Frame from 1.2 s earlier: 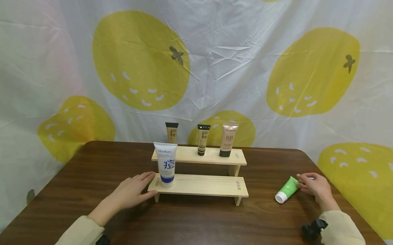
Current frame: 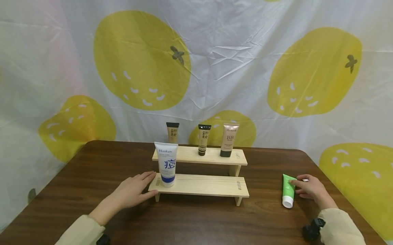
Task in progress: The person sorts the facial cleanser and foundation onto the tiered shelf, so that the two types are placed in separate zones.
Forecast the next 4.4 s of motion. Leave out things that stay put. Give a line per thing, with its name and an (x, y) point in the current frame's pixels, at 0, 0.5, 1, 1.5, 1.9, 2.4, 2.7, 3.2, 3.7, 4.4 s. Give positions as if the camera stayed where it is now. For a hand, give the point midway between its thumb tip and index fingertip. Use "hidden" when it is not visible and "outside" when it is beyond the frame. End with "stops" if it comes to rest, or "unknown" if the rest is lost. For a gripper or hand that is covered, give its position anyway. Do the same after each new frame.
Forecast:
green cleanser tube: (288, 190) (288, 190) (286, 192) (286, 193) (286, 193) (287, 192) (286, 191) (281, 187) (276, 183) (273, 180)
right hand: (291, 177) (289, 176) (286, 177) (283, 176) (282, 175) (282, 172) (281, 169) (279, 165) (275, 163) (272, 162)

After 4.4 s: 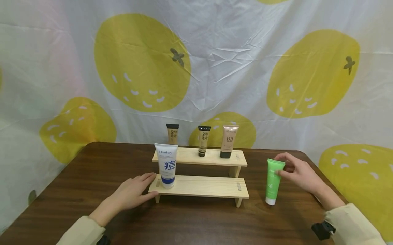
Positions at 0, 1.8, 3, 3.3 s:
green cleanser tube: (273, 181) (255, 167) (223, 167) (216, 168)
right hand: (272, 163) (256, 150) (227, 152) (220, 153)

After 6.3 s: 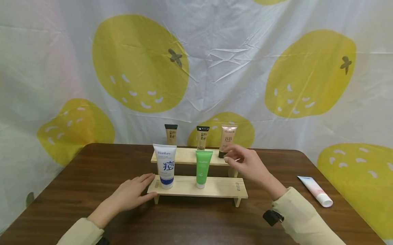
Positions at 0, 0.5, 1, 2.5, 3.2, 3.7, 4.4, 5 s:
right hand: (225, 153) (241, 155) (254, 154) (280, 165) (293, 165) (302, 166) (307, 171) (311, 175)

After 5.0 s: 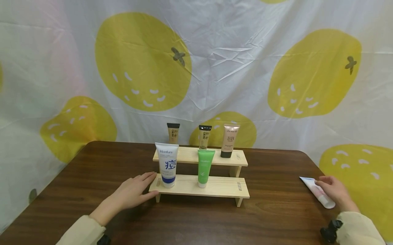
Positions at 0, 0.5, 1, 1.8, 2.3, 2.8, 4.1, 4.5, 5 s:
white, blue and pink cleanser tube: (317, 192) (317, 192) (316, 192) (313, 192) (310, 191) (305, 185) (285, 175) (279, 174) (273, 173)
right hand: (313, 176) (314, 178) (313, 179) (309, 177) (309, 174) (306, 169) (286, 161) (279, 160) (274, 159)

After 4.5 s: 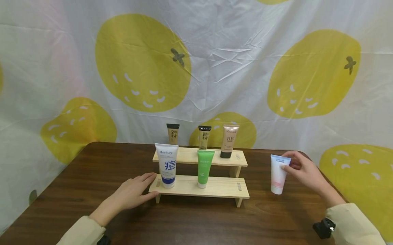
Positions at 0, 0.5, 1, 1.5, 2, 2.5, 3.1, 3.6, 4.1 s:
white, blue and pink cleanser tube: (278, 174) (272, 173) (268, 172) (264, 169) (255, 169) (244, 170) (235, 171) (231, 171) (229, 172)
right hand: (279, 160) (274, 159) (270, 158) (266, 155) (259, 156) (249, 155) (240, 157) (236, 158) (234, 159)

